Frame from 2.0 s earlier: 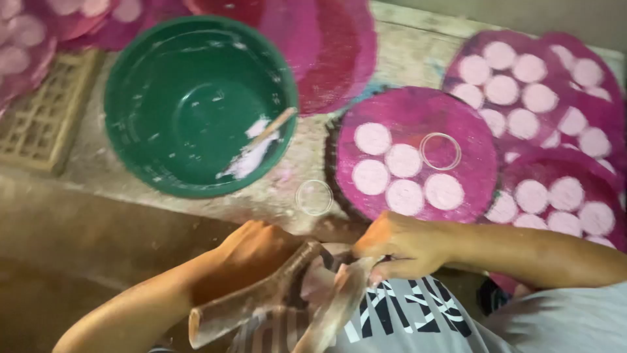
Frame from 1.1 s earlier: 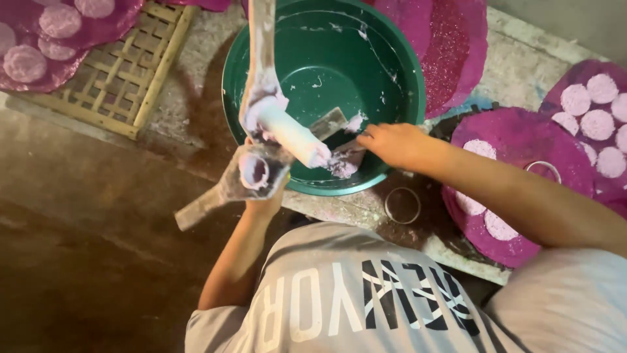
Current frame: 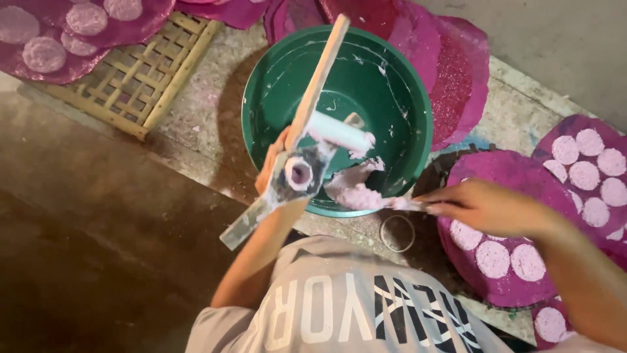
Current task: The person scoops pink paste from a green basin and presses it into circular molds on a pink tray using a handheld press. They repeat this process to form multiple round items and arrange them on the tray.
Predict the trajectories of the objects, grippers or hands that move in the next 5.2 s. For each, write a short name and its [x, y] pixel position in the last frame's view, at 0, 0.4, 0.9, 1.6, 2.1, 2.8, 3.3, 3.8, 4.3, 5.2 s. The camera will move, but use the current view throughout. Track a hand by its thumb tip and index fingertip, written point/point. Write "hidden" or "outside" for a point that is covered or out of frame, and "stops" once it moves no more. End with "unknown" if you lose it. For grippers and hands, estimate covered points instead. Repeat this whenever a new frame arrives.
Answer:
handheld metal press with brass barrel: [302, 162] [362, 149] [355, 139] [336, 95] [319, 74] [572, 274] [589, 285] outside outside [580, 238]
flat spatula stick: [384, 203] [387, 154] [392, 158] [365, 154] [374, 160] [389, 126] stops
round tray with pink mesh sheet: [507, 227] [507, 227] [507, 227] [507, 227] [507, 227] [507, 227] [507, 227] [534, 224] [499, 212] [542, 208]
left hand: [323, 158]/[307, 134] [362, 164]/[362, 128] [354, 153]/[354, 113] [350, 113]/[322, 58] [333, 91]/[308, 55] [537, 284]/[543, 266] [586, 307]/[598, 282] [471, 243]/[460, 204] [458, 168]/[462, 143] [541, 167]/[554, 165]
right hand: [429, 211]/[412, 202] [416, 169]/[407, 159] [443, 188]/[431, 171] [394, 188]/[390, 160] [403, 194]/[396, 168] outside outside/[574, 306] outside outside [622, 262]/[579, 288]

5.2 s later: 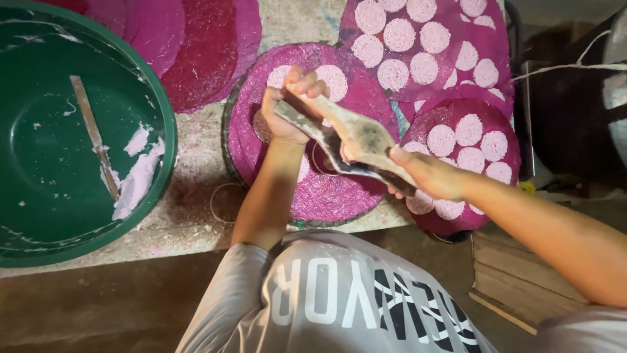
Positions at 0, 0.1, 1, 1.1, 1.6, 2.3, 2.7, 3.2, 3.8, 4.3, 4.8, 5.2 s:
handheld metal press with brass barrel: [355, 147] [347, 147] [338, 148] [349, 145] [344, 131] [419, 153] [446, 163] [373, 147] [355, 114] [345, 102] [358, 103] [369, 101]
thin ring mold: [329, 158] [329, 158] [329, 158] [329, 158] [329, 158] [326, 155] [352, 125] [346, 126] [340, 127] stops
left hand: [282, 93]/[290, 85] [275, 93]/[282, 87] [273, 89]/[285, 87] [284, 88]/[291, 88] [278, 72]/[290, 72] [335, 176]/[313, 133] [356, 147]/[344, 110] [305, 49]/[360, 59] [281, 53]/[302, 71] [272, 35]/[292, 56] [285, 32]/[308, 48] [304, 42]/[332, 57]
right hand: [397, 149]/[387, 186] [385, 152]/[382, 188] [371, 154]/[376, 189] [381, 150]/[387, 184] [373, 144]/[377, 167] [438, 193]/[399, 171] [467, 207]/[423, 179] [406, 156]/[385, 186] [387, 120]/[397, 154] [371, 113]/[373, 132] [385, 104]/[390, 131] [399, 114]/[396, 141]

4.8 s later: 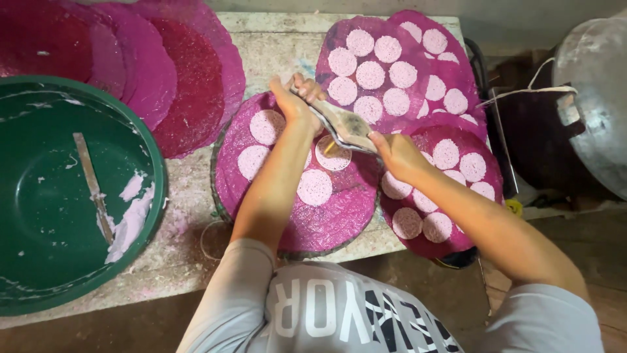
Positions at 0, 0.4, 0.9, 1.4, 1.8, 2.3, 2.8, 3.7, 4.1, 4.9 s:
handheld metal press with brass barrel: [348, 130] [359, 128] [398, 131] [446, 179] [349, 241] outside outside outside outside outside
flat spatula stick: [93, 186] [93, 186] [93, 186] [93, 186] [93, 186] [93, 186] [93, 186] [131, 198] [132, 213] [133, 236]
thin ring mold: [333, 153] [333, 153] [333, 153] [353, 178] [352, 191] [352, 191] [352, 191] [352, 191] hidden hidden
left hand: [275, 74]/[297, 86] [294, 81]/[321, 91] [327, 164]/[317, 120] [354, 206]/[349, 144] [347, 275]/[362, 220] outside outside outside outside outside
right hand: [372, 129]/[381, 153] [387, 137]/[389, 162] [416, 155]/[396, 170] [460, 208]/[429, 202] [387, 281]/[395, 252] outside outside [98, 217]/[106, 212] [107, 234]/[105, 225] [112, 268]/[106, 254]

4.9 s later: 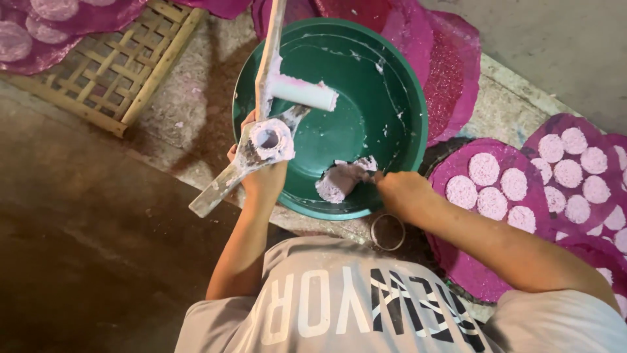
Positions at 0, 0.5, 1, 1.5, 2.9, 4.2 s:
handheld metal press with brass barrel: [268, 127] [269, 117] [342, 151] [345, 151] [343, 135] [306, 100]
flat spatula stick: [362, 176] [349, 193] [356, 162] [389, 171] [361, 144] [340, 147]
left hand: [290, 138]/[273, 118] [286, 130]/[274, 111] [358, 178]/[358, 147] [351, 170]/[358, 132] [346, 149]/[346, 104] [314, 119]/[301, 87]
right hand: [388, 192]/[385, 180] [384, 204]/[376, 199] [383, 179]/[376, 160] [379, 187]/[381, 178] [385, 171]/[384, 158] [358, 176]/[355, 159]

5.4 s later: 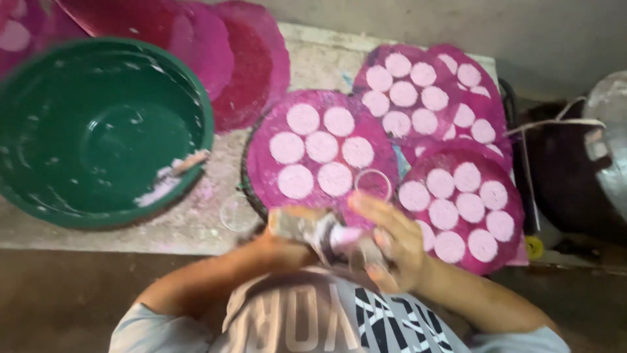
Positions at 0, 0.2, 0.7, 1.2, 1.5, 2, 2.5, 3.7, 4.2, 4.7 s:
handheld metal press with brass barrel: [338, 240] [343, 216] [460, 151] [422, 156] [356, 197] [365, 191] [335, 192] [339, 178] [342, 186] [394, 180]
thin ring mold: [372, 186] [372, 186] [372, 186] [372, 186] [372, 186] [372, 186] [372, 186] [372, 186] [372, 186] [315, 192]
round tray with pink mesh sheet: [319, 162] [319, 162] [323, 154] [326, 153] [319, 145] stops
left hand: [331, 251]/[350, 225] [331, 224]/[342, 189] [280, 212]/[252, 188] [262, 118]/[253, 95] [288, 127]/[332, 107] [298, 149]/[311, 136] [267, 137]/[274, 141] [282, 124]/[292, 129] [290, 145]/[299, 142] [326, 217]/[301, 175]
right hand: [363, 266]/[378, 231] [382, 266]/[351, 202] [427, 213]/[418, 178] [432, 203]/[402, 184] [410, 205]/[367, 226] [409, 196]/[388, 222] [372, 198]/[367, 231] [370, 188]/[374, 217] [381, 206]/[354, 202] [417, 217]/[390, 186]

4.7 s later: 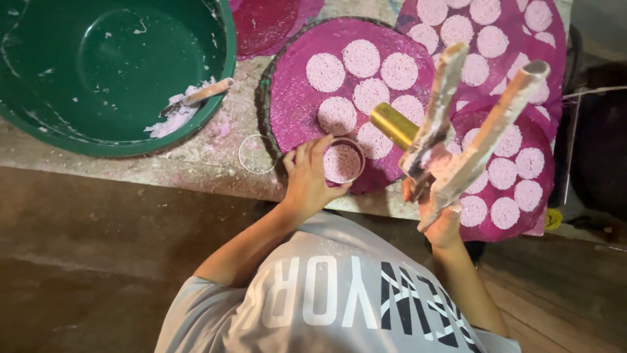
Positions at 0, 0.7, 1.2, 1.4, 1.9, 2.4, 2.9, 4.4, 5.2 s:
handheld metal press with brass barrel: [439, 162] [424, 154] [374, 151] [389, 137] [446, 139] [376, 148] [339, 135] [339, 120] [454, 149]
thin ring mold: [343, 161] [325, 150] [325, 150] [325, 150] [325, 150] [325, 150] [325, 150] [325, 150] [313, 143]
round tray with pink mesh sheet: [351, 106] [352, 112] [365, 103] [365, 103] [355, 110] [358, 103] stops
left hand: [347, 185]/[327, 136] [287, 141]/[267, 120] [276, 71]/[324, 77] [281, 67]/[331, 64] [292, 138]/[290, 120] [285, 107]/[314, 74] [242, 79]/[266, 93] [262, 72]/[273, 85] [325, 166]/[295, 117]
right hand: [459, 213]/[430, 166] [451, 202]/[415, 170] [412, 154]/[398, 187] [435, 146]/[427, 182] [494, 170]/[437, 158] [419, 161]/[391, 181] [372, 143]/[380, 173] [367, 128]/[374, 142] [469, 187]/[424, 176]

